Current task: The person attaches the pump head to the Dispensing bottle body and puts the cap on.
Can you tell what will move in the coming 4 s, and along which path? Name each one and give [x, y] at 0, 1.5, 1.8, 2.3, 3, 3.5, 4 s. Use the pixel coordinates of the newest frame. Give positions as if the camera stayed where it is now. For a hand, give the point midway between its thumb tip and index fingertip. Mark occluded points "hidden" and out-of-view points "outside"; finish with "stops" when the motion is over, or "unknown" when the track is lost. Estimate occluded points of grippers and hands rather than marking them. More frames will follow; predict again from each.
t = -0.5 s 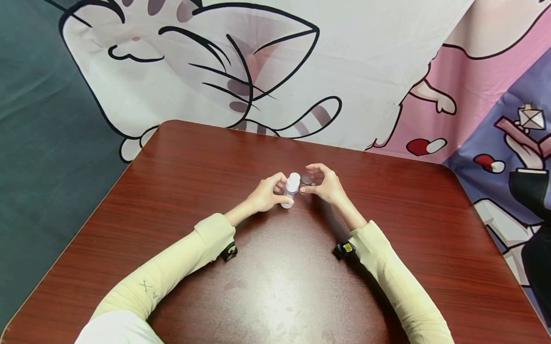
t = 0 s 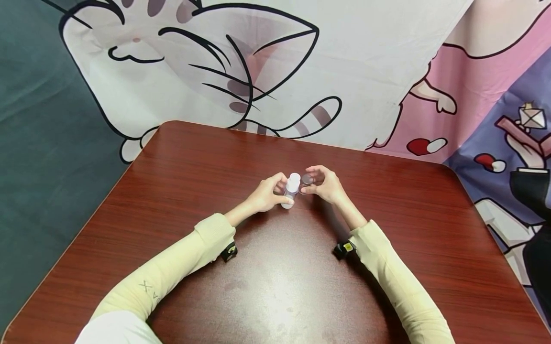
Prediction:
clear plastic bottle cap: [306, 183] [308, 175] [310, 173] [312, 169] [314, 162] [311, 161] [307, 164]
right hand: [304, 181] [305, 173] [307, 170] [310, 167] [311, 161] [308, 160] [304, 164]

